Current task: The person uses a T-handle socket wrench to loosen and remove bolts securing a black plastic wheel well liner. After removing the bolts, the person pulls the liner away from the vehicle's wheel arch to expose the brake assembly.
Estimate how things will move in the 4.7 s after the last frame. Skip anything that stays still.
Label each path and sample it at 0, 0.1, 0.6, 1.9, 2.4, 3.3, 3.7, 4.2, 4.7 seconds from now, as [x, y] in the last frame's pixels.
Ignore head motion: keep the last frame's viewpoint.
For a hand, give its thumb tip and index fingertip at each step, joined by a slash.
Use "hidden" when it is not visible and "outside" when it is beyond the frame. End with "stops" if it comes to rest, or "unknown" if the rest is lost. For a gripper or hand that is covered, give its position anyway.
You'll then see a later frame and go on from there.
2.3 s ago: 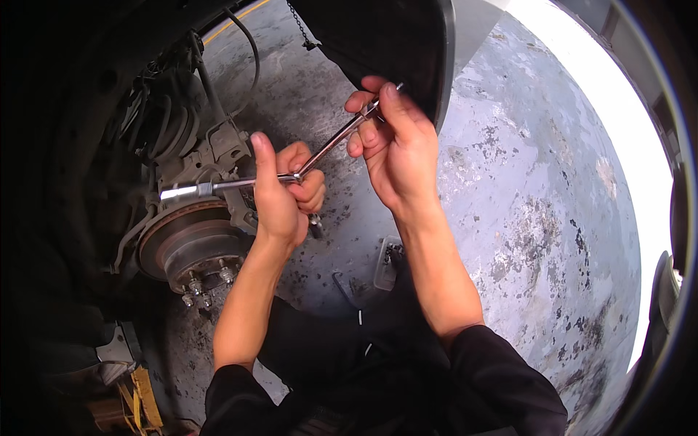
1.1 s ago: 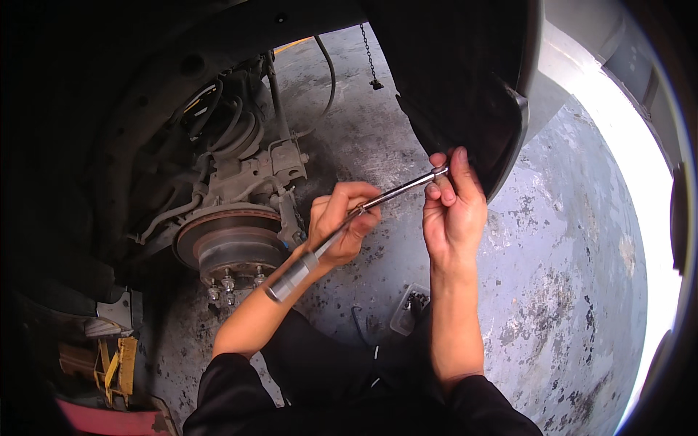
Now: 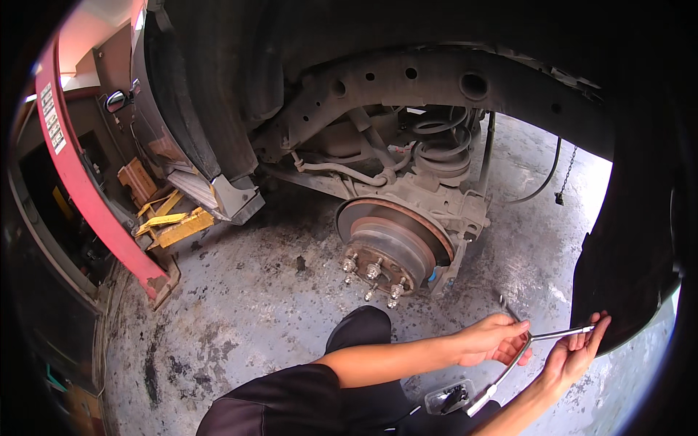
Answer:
chrome Y-shaped three-way socket wrench: [530, 338] [536, 313] [513, 321] [487, 345] [548, 327] [566, 293] [558, 289] [559, 277] [559, 286]
left hand: [526, 328]/[523, 345] [522, 340]/[513, 336] [515, 314]/[519, 330] [496, 331]/[500, 341] [526, 352]/[531, 331] [560, 310]/[569, 286] [532, 290]/[534, 243] [550, 237]/[557, 277] [546, 247]/[541, 284]
right hand: [608, 326]/[606, 310] [609, 319]/[606, 306] [606, 325]/[603, 307] [542, 357]/[526, 334] [622, 308]/[600, 306] [643, 295]/[624, 285] [650, 284]/[624, 286] [643, 289]/[627, 279] [644, 285]/[624, 280]

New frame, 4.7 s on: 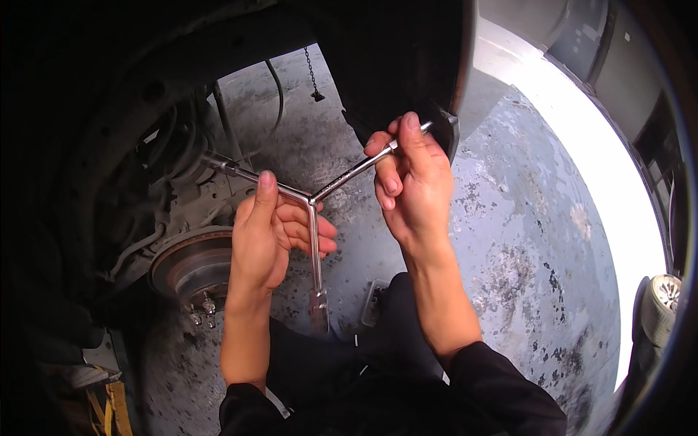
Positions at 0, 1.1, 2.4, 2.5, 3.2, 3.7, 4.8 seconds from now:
left hand: [266, 187]/[302, 208] [252, 172]/[311, 204] [270, 177]/[315, 206] [268, 209]/[266, 203] [272, 204]/[265, 201] [251, 183]/[283, 213] [241, 161]/[289, 180]

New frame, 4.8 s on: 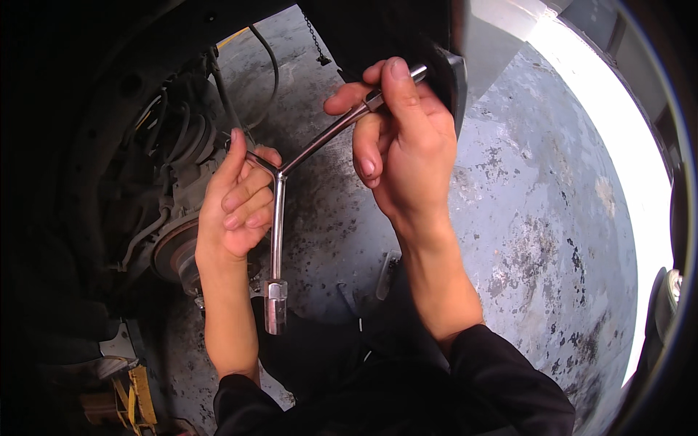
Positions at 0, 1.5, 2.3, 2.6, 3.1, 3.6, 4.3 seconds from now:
chrome Y-shaped three-way socket wrench: [280, 174] [309, 187] [316, 184] [304, 177] [292, 183] [307, 194] [307, 188]
left hand: [216, 140]/[266, 155] [280, 192]/[267, 184] [309, 207]/[292, 189] [278, 173]/[303, 178] [270, 172]/[304, 198] [265, 176]/[284, 175] [288, 180]/[311, 216]
right hand: [404, 60]/[361, 78] [431, 78]/[393, 88] [446, 78]/[407, 86] [456, 79]/[397, 66] [445, 74]/[395, 71] [446, 86]/[405, 81] [443, 81]/[407, 74]

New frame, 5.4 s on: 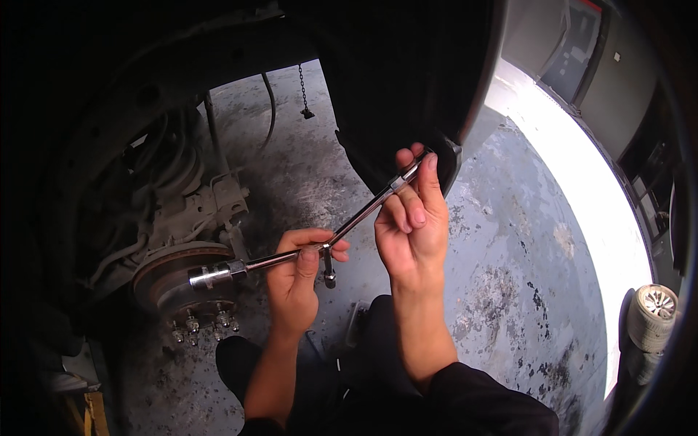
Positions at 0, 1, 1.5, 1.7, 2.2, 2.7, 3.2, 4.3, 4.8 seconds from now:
chrome Y-shaped three-way socket wrench: [327, 245] [247, 296] [248, 240] [240, 259] [281, 282] [280, 163] outside outside outside
small rusty bolt with washer: hidden hidden [376, 212] [357, 274] hidden hidden hidden hidden hidden
left hand: [310, 245]/[322, 231] [220, 279]/[247, 280] [246, 237]/[253, 228] [236, 249]/[240, 237] [290, 278]/[283, 265] [267, 227]/[255, 216] [220, 51]/outside outside outside
right hand: [440, 161]/[420, 150] [432, 169]/[403, 175] [381, 226]/[352, 241] [358, 276]/[351, 283] [350, 292]/[343, 300] [342, 59]/[319, 85] outside unknown

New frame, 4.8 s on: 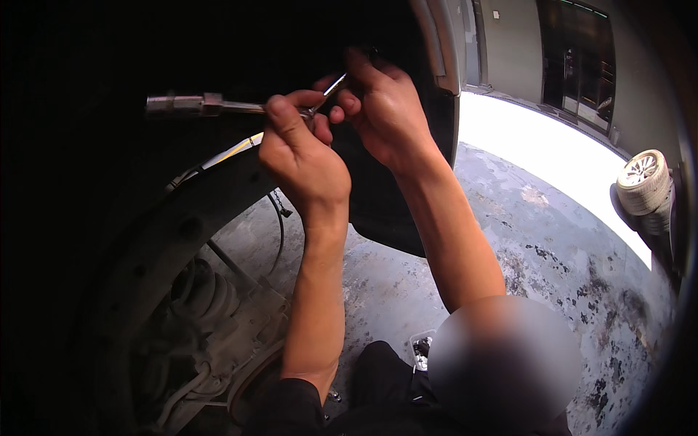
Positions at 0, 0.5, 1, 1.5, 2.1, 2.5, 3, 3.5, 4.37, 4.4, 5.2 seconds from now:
chrome Y-shaped three-way socket wrench: [310, 113] [348, 146] [343, 141] [338, 127] [330, 124] [314, 121] [342, 131] [326, 124] [341, 130] [336, 133] [343, 124]
left hand: [295, 104]/[331, 111] [294, 147]/[297, 127] [349, 180]/[361, 150] [322, 160]/[331, 142] [371, 173]/[341, 136] [261, 118]/[318, 112] [330, 151]/[349, 121] [361, 146]/[322, 122] [360, 173]/[347, 132] [361, 172]/[345, 134] [319, 138]/[305, 125]
right hand: [353, 55]/[335, 79] [365, 64]/[345, 83] [371, 56]/[352, 73] [372, 50]/[350, 60] [364, 48]/[346, 64] [358, 47]/[340, 62] [364, 55]/[350, 79] [353, 49]/[342, 71] [370, 50]/[353, 66] [370, 51]/[353, 67] [382, 45]/[368, 56]

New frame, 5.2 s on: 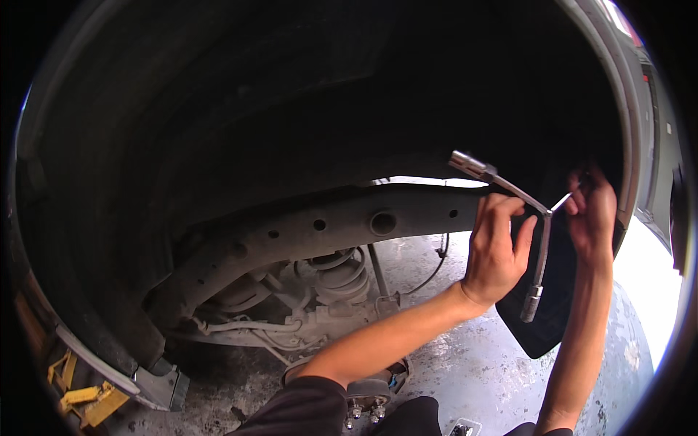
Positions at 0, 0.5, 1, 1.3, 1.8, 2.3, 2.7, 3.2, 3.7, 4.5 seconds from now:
chrome Y-shaped three-way socket wrench: [549, 214] [549, 213] [539, 219] [535, 212] [532, 206] [544, 214] [540, 217] [548, 223] [529, 212] [539, 223]
left hand: [532, 217]/[530, 203] [548, 242]/[547, 220] [517, 191]/[546, 204] [529, 249]/[531, 244] [547, 232]/[528, 215] [558, 187]/[555, 223] [572, 219]/[550, 190] [528, 227]/[530, 218] [505, 205]/[477, 186] [519, 237]/[520, 259]
right hand: [591, 159]/[580, 164] [592, 164]/[580, 162] [586, 154]/[569, 161] [579, 160]/[565, 165] [579, 157]/[561, 163] [570, 194]/[538, 172] [544, 220]/[509, 217] [554, 216]/[513, 246] [553, 207]/[522, 225] [572, 190]/[544, 190]

